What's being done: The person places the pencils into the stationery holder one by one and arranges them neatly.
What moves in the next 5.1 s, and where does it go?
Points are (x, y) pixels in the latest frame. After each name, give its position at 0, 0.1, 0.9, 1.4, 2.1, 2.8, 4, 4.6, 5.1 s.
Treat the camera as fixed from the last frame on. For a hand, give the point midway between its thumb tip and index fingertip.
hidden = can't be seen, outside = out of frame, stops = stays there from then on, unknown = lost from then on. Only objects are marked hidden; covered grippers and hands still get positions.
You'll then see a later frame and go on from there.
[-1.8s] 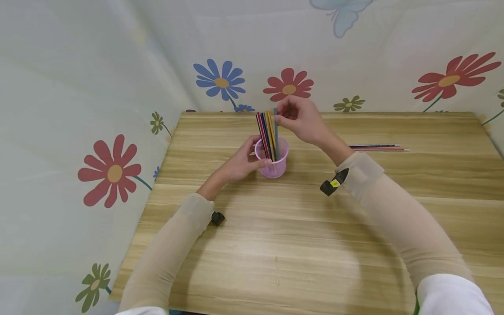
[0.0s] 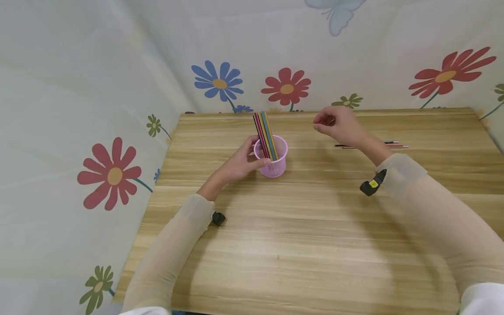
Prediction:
red pencil: (375, 147) (375, 147) (375, 147) (376, 146) (373, 153) (365, 159) (304, 119) (281, 116) (273, 132)
right hand: (308, 127) (314, 129) (343, 147) (341, 148) (341, 149) (333, 141) (295, 93) (276, 91) (267, 108)

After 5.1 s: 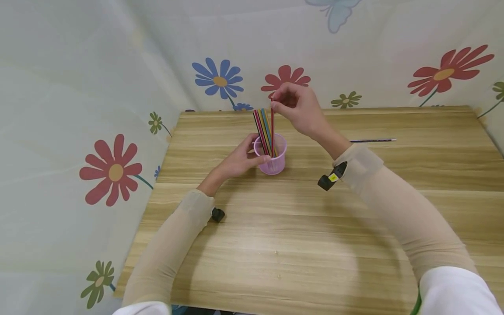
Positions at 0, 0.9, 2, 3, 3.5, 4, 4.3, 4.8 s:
dark blue pencil: (365, 141) (365, 141) (365, 141) (365, 141) (366, 141) (369, 146) (367, 153) (336, 142)
right hand: (266, 105) (263, 113) (274, 119) (330, 135) (337, 143) (339, 146) (337, 139) (314, 124)

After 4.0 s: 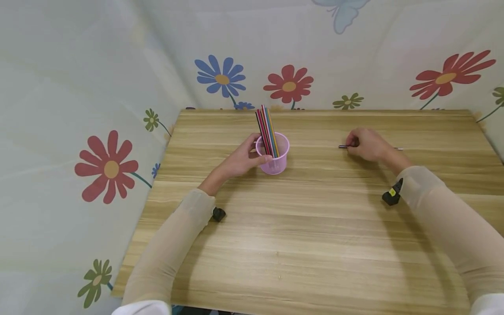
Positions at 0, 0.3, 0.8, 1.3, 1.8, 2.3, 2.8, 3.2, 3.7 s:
dark blue pencil: (371, 148) (370, 154) (340, 143) (308, 126) (286, 115) (277, 116) (273, 130) stops
right hand: (340, 147) (339, 140) (316, 125) (290, 106) (275, 93) (273, 97) (266, 117) (265, 119) (263, 123)

